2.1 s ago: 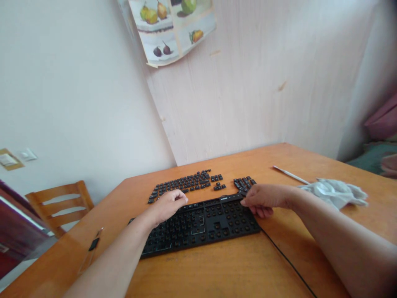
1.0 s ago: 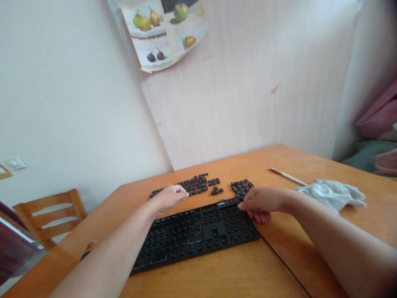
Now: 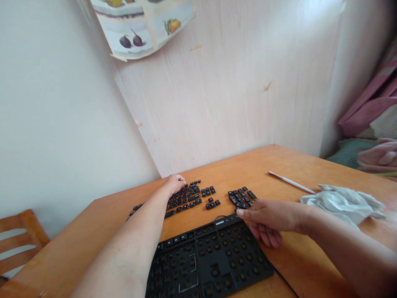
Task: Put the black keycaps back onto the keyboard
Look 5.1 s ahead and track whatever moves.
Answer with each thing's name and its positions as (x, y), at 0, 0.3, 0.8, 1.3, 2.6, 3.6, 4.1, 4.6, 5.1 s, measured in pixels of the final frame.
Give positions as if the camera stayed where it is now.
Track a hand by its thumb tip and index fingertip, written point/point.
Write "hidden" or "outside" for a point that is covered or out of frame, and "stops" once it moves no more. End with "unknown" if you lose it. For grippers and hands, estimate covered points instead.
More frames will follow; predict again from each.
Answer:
black keycap: (187, 185) (187, 185) (186, 185) (186, 185) (182, 182) (191, 234) stops
left hand: (185, 185)/(185, 185) (188, 185)/(186, 185) (187, 183)/(185, 184) (188, 186)/(186, 187) (183, 182)/(183, 183) (190, 235)/(190, 233) (191, 234)/(190, 233) (191, 234)/(191, 236) (190, 234)/(192, 238)

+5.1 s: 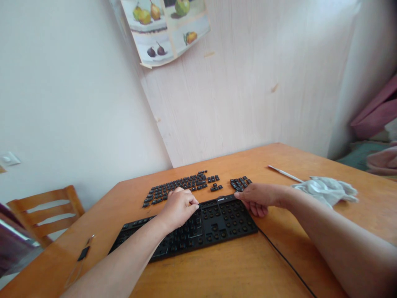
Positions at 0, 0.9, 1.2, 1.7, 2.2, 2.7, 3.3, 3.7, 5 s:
black keycap: (200, 173) (200, 173) (200, 173) (200, 173) (200, 173) (200, 173) (200, 173) (199, 172) (201, 194)
left hand: (197, 206)/(198, 209) (188, 206)/(197, 205) (190, 208)/(199, 209) (190, 208)/(198, 210) (189, 186)/(191, 186) (192, 172)/(194, 172) (198, 172)/(198, 172) (197, 172)/(197, 172) (200, 195)/(200, 197)

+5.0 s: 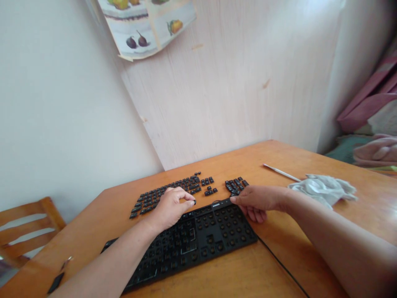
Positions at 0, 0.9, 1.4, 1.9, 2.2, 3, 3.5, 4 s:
black keycap: (194, 202) (198, 210) stops
left hand: (193, 202)/(194, 203) (195, 211)/(196, 212) (196, 211)/(196, 212) (196, 211)/(197, 214) (197, 212)/(197, 215) (195, 211)/(199, 214) (190, 214)/(199, 216) (189, 205)/(196, 206)
right hand: (229, 200)/(248, 215) (241, 210)/(250, 217) stops

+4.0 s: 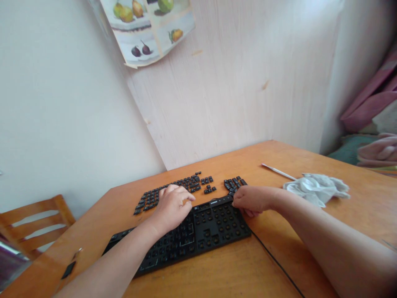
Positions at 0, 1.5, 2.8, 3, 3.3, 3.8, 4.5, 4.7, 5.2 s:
black keycap: (197, 173) (196, 173) (199, 200) (201, 204) stops
left hand: (189, 202)/(195, 202) (195, 172)/(195, 173) (198, 200)/(198, 201) (199, 205)/(199, 206) (200, 206)/(201, 207) stops

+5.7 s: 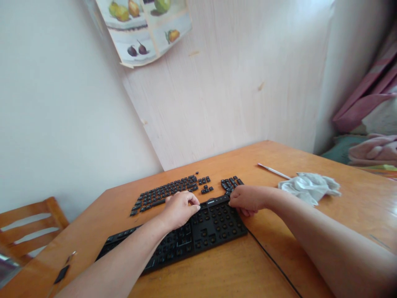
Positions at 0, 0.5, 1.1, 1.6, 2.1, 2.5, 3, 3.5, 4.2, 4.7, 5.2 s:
black keycap: (197, 173) (197, 173) (197, 173) (197, 173) (197, 173) (197, 173) (197, 173) (197, 173) (197, 171) (198, 169) (202, 193)
left hand: (198, 208)/(198, 208) (199, 206)/(197, 207) (198, 207)/(198, 207) (200, 209)/(198, 207) (196, 204)/(197, 204) (197, 207)/(196, 205) (198, 202)/(197, 201) (188, 177)/(188, 177) (197, 173)/(198, 173) (198, 171)/(199, 173) (201, 193)/(202, 196)

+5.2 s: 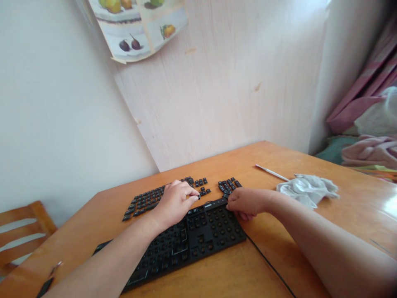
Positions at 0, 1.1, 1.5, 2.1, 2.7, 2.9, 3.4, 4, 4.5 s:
black keycap: (198, 197) (202, 207) (203, 208) (203, 207) (201, 209) stops
left hand: (198, 197)/(199, 199) (199, 208)/(201, 211) (199, 207)/(201, 214) (201, 207)/(202, 214) (193, 210)/(203, 211) (193, 211)/(203, 213) (192, 212)/(202, 213) (185, 212)/(197, 207) (186, 215)/(196, 213)

